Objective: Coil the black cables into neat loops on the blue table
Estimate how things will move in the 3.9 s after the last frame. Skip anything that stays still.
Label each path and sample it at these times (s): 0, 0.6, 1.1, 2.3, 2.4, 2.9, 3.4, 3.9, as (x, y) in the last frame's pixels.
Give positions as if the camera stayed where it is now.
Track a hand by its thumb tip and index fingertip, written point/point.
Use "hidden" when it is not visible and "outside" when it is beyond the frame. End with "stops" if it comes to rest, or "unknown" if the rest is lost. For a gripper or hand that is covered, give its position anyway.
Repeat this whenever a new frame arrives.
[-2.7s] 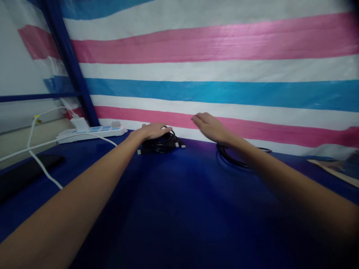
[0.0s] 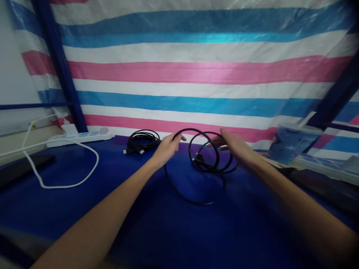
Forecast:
black cable: (203, 158) (193, 152) (205, 149) (199, 143) (203, 143) (200, 158) (199, 154) (205, 152)
left hand: (183, 133)/(186, 141) (167, 129)/(171, 139) (184, 147)/(184, 143) (195, 156)/(197, 153) (190, 150)/(191, 149) (211, 158)/(207, 161) (199, 142)/(200, 150) (198, 149)/(197, 154)
right hand: (220, 129)/(209, 143) (202, 153)/(202, 156) (245, 133)/(244, 129) (193, 156)/(187, 154) (201, 148)/(195, 148) (207, 154)/(212, 141) (201, 152)/(206, 153) (214, 140)/(213, 139)

